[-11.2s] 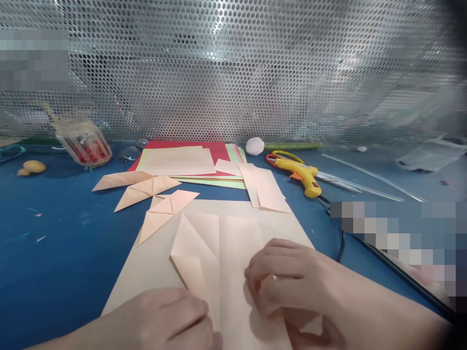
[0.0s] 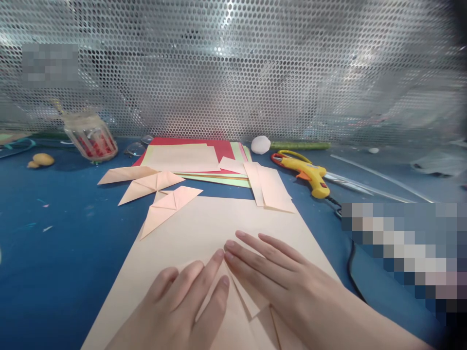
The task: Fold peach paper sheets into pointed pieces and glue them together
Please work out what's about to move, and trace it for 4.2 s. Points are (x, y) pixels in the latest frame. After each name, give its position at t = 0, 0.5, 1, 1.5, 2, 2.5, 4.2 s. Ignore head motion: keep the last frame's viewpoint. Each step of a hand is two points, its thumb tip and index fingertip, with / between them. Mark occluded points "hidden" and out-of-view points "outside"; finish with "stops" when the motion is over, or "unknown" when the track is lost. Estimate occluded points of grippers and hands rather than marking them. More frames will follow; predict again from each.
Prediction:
partly folded peach paper sheet: (233, 316) (236, 317) (238, 318) (243, 318) (247, 319) stops
left hand: (207, 305)/(224, 282) (211, 308)/(235, 285) (207, 302)/(247, 296) (208, 305)/(245, 299) (202, 310)/(243, 299) (208, 304)/(243, 300) (207, 306)/(253, 302)
right hand: (259, 280)/(222, 258) (249, 300)/(222, 267) (265, 303)/(227, 278) (295, 295)/(245, 275) (306, 284)/(266, 286) (300, 282)/(264, 289) (292, 283)/(274, 301)

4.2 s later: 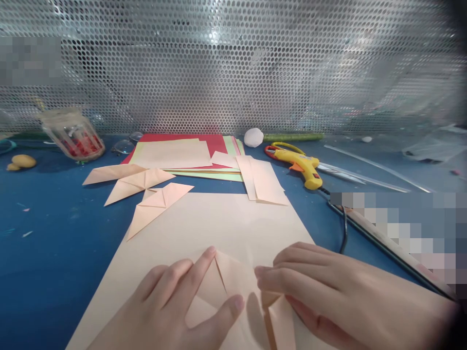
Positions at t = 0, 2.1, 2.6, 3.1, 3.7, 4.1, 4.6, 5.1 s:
left hand: (194, 307)/(242, 300) (199, 305)/(221, 290) (204, 301)/(228, 273) (200, 302)/(227, 274) (188, 296)/(225, 276) (187, 298)/(227, 276) (185, 298)/(225, 273) (189, 302)/(226, 273)

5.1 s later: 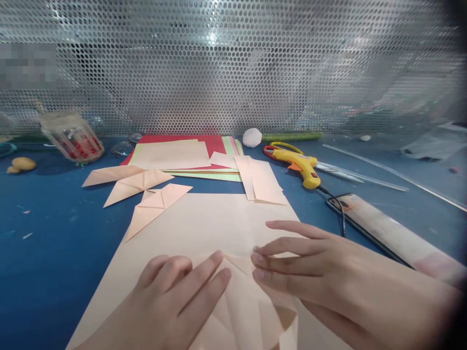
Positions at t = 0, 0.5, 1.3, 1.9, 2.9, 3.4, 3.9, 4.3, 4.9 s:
partly folded peach paper sheet: (233, 311) (233, 310) (230, 311) (229, 311) (226, 314) (227, 313) (234, 284) (236, 277) (234, 286)
left hand: (188, 302)/(224, 273) (189, 301)/(225, 273) (206, 304)/(228, 283) (197, 299)/(232, 279) (183, 300)/(224, 275) (203, 325)/(222, 274) (214, 343)/(207, 277) (209, 319)/(214, 297) (210, 315)/(218, 322)
right hand: (283, 288)/(246, 290) (254, 270)/(234, 258) (258, 332)/(227, 305) outside/(249, 348) (250, 323)/(244, 327) outside unknown

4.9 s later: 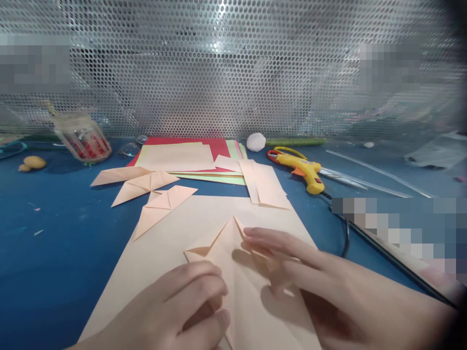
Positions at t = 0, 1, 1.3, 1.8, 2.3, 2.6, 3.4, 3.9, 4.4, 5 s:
left hand: (218, 314)/(225, 322) (221, 321)/(232, 322) (220, 324)/(232, 323) (225, 341)/(247, 321) outside/(256, 344) outside/(249, 334) outside/(239, 307) outside/(255, 348) outside/(259, 345) outside/(260, 347)
right hand: (309, 308)/(270, 299) (311, 335)/outside (274, 316)/(293, 330) (258, 271)/(265, 293) (257, 270)/(265, 290) (257, 269)/(265, 289) (257, 269)/(268, 290) (258, 268)/(266, 289) stops

